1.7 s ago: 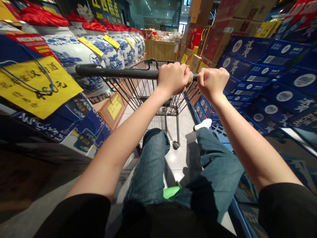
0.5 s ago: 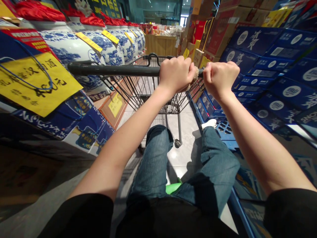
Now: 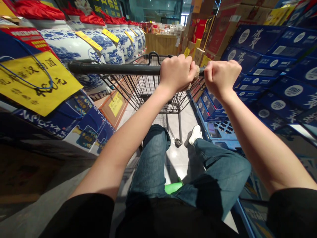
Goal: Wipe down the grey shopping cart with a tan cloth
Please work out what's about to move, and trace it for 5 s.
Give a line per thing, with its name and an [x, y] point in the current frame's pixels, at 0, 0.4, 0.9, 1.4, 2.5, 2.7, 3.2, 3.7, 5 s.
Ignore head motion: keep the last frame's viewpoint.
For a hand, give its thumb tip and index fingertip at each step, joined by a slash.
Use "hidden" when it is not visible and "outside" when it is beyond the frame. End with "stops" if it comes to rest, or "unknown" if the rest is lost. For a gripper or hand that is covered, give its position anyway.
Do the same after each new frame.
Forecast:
tan cloth: [195, 73] [175, 73] [168, 75] [129, 75] [123, 74] [169, 76] [130, 77] [123, 77] [174, 77]
grey shopping cart: [156, 90] [159, 94] [162, 92] [158, 90] [158, 90] [161, 95] [159, 89] [157, 90] [158, 97]
left hand: [196, 66]/[195, 68] [177, 65]/[175, 69] [161, 66]/[158, 66] [128, 53]/[126, 62] [128, 56]/[126, 60] [167, 64]/[168, 59] [122, 59]/[120, 57] [111, 64]/[113, 63] [173, 67]/[172, 70]
right hand: [205, 63]/[203, 77] [206, 62]/[203, 76] [204, 61]/[203, 75] [202, 62]/[201, 76] [199, 62]/[197, 76] [200, 62]/[198, 77] [201, 62]/[199, 75] [202, 63]/[198, 75] [199, 63]/[195, 75]

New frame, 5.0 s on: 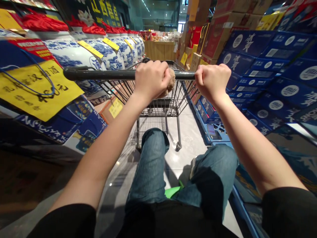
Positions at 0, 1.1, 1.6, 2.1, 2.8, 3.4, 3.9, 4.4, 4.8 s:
tan cloth: [170, 80] [124, 78] [178, 82] [188, 82] [174, 80] [146, 76] [108, 77] [91, 77] [96, 78]
left hand: [169, 71]/[169, 74] [127, 68]/[119, 73] [183, 68]/[177, 74] [195, 70]/[192, 74] [176, 68]/[170, 77] [144, 86]/[144, 80] [114, 83]/[112, 80] [97, 82]/[95, 81] [97, 78]/[95, 74]

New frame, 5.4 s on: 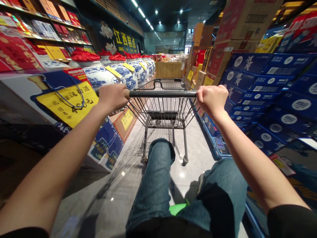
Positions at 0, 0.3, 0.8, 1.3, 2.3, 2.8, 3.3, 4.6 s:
tan cloth: [126, 95] [128, 94] [132, 93] [136, 93] [140, 94] [143, 95] [149, 95] [162, 94]
left hand: [126, 97]/[124, 94] [127, 100]/[127, 98] [131, 100]/[130, 99] [135, 99]/[134, 97] [139, 96]/[137, 92] [143, 97]/[141, 93] [148, 99]/[146, 95] [158, 99]/[159, 94]

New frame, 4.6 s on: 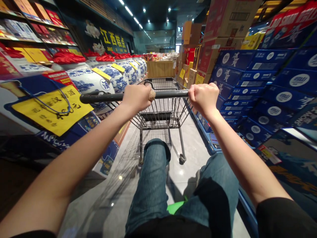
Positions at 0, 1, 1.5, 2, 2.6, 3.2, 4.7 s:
tan cloth: [152, 95] [159, 95] [164, 94] [168, 95] [171, 95] [174, 96] [181, 95]
left hand: [148, 100]/[149, 95] [157, 101]/[155, 93] [161, 100]/[160, 94] [165, 101]/[164, 96] [167, 102]/[165, 99] [170, 102]/[169, 98] [176, 101]/[175, 94]

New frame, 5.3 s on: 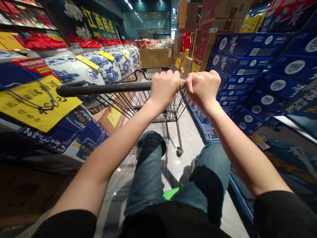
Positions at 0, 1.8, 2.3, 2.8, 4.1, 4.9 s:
tan cloth: [182, 84] [177, 81] [172, 82] [187, 87] [198, 83] [197, 86]
left hand: [178, 92]/[176, 81] [179, 94]/[181, 68] [173, 91]/[163, 85] [136, 90]/[135, 89] [137, 92]/[138, 87] [136, 92]/[135, 88]
right hand: [186, 75]/[188, 86] [184, 85]/[181, 81] [168, 93]/[169, 76] [193, 93]/[191, 92] [196, 90]/[201, 86] [195, 91]/[199, 91]

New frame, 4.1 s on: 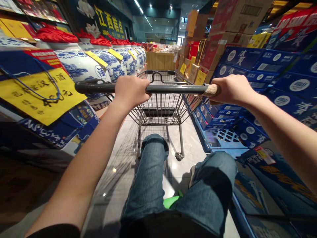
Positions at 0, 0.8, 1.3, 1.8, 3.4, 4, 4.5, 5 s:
tan cloth: [212, 91] [211, 95] [210, 94] [208, 94] [208, 95] [203, 91] [203, 95] [197, 94]
left hand: [150, 94]/[151, 89] [149, 94]/[148, 90] [149, 93]/[146, 88] [150, 91]/[147, 88] [149, 98]/[150, 87] [153, 103]/[155, 93] [151, 97]/[151, 88] [154, 97]/[154, 88]
right hand: [209, 98]/[214, 95] [208, 99]/[213, 99] [205, 100]/[211, 98] [205, 99]/[210, 97] [201, 98]/[204, 99] [200, 95]/[202, 95] [201, 103]/[205, 102] [193, 101]/[200, 100]

